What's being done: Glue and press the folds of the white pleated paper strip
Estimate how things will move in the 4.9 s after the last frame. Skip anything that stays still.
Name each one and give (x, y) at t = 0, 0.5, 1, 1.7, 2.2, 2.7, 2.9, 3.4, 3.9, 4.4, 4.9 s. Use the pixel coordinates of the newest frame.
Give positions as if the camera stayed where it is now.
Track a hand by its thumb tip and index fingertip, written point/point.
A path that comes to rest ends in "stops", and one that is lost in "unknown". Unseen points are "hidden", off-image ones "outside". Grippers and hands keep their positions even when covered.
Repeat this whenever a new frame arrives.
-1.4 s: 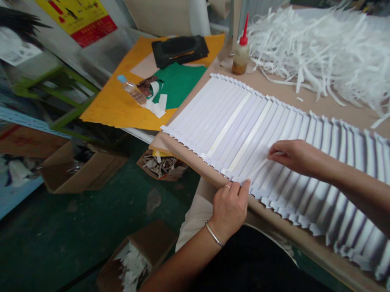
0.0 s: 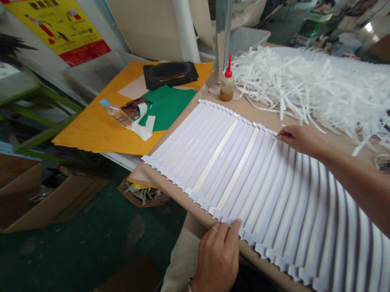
thin white paper strip: hidden (282, 106) (283, 105) (308, 234) (286, 231) (249, 200) (247, 198) (252, 188) (253, 172) (251, 172) (249, 173)
left hand: (232, 237)/(242, 222) (232, 236)/(241, 221) (227, 238)/(240, 224) (307, 251)/(307, 260) (262, 249)/(259, 272) (225, 243)/(230, 241) (229, 241)/(235, 227) (230, 234)/(235, 216) (227, 232)/(234, 216) stops
right hand: (279, 138)/(280, 139) (275, 138)/(277, 139) (282, 119)/(282, 123) unknown

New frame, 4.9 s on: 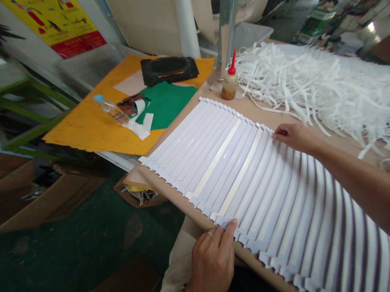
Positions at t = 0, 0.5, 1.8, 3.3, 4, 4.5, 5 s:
thin white paper strip: hidden (285, 101) (297, 233) (243, 199) (254, 172) (250, 173) (246, 173)
left hand: (227, 239)/(237, 222) (226, 239)/(236, 222) (261, 271)/(263, 277) (228, 238)/(233, 221) (224, 233)/(231, 216) stops
right hand: (273, 136)/(276, 138) (278, 124)/(275, 124) unknown

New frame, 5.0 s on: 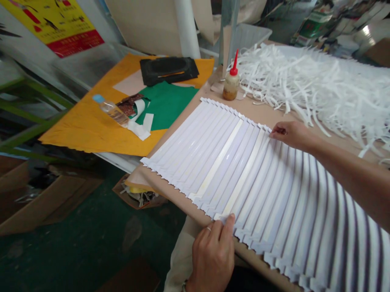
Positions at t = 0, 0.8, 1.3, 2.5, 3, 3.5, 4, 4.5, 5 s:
thin white paper strip: hidden (285, 98) hidden (271, 218) (241, 204) (244, 183) (247, 171) (245, 169) (242, 171)
left hand: (226, 233)/(234, 216) (223, 238)/(234, 223) (236, 252)/(250, 239) (234, 240)/(237, 250) (221, 239)/(227, 226) (223, 234)/(228, 216) (220, 232)/(227, 216) stops
right hand: (270, 136)/(273, 137) (286, 117)/(283, 115) unknown

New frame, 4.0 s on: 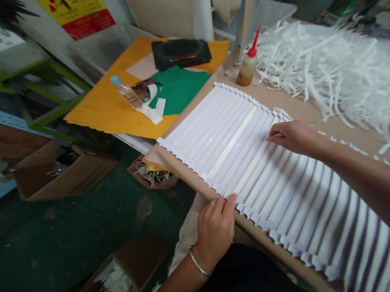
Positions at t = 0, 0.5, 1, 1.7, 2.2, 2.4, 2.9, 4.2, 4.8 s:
thin white paper strip: hidden hidden hidden hidden hidden (309, 132) (280, 198) (255, 152) (252, 153)
left hand: (228, 208)/(236, 196) (227, 209)/(236, 196) (226, 208)/(235, 194) (222, 209)/(232, 195) (229, 223)/(240, 211) (238, 219)/(246, 207) (246, 212)/(248, 226) (227, 202)/(232, 190) (225, 201)/(231, 190)
right hand: (268, 140)/(270, 140) (275, 130)/(278, 131) (279, 120)/(280, 122) (282, 109)/(283, 112) unknown

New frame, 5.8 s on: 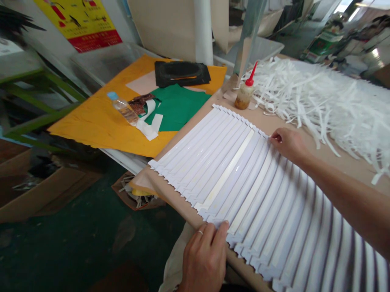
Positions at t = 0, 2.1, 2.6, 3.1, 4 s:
thin white paper strip: (251, 185) (257, 193) (257, 193) hidden hidden
thin white paper strip: hidden (311, 235) (262, 212) (245, 196) (250, 171)
right hand: (272, 138)/(273, 139) (277, 287)/(266, 280) (243, 237)/(246, 238) (234, 206)/(237, 206) (259, 155)/(263, 155)

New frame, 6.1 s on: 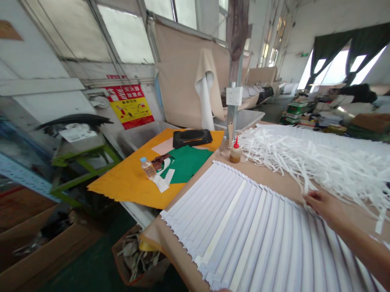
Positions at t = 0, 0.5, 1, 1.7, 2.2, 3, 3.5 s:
thin white paper strip: hidden (325, 270) outside (251, 266) (234, 245) (236, 216) (232, 218)

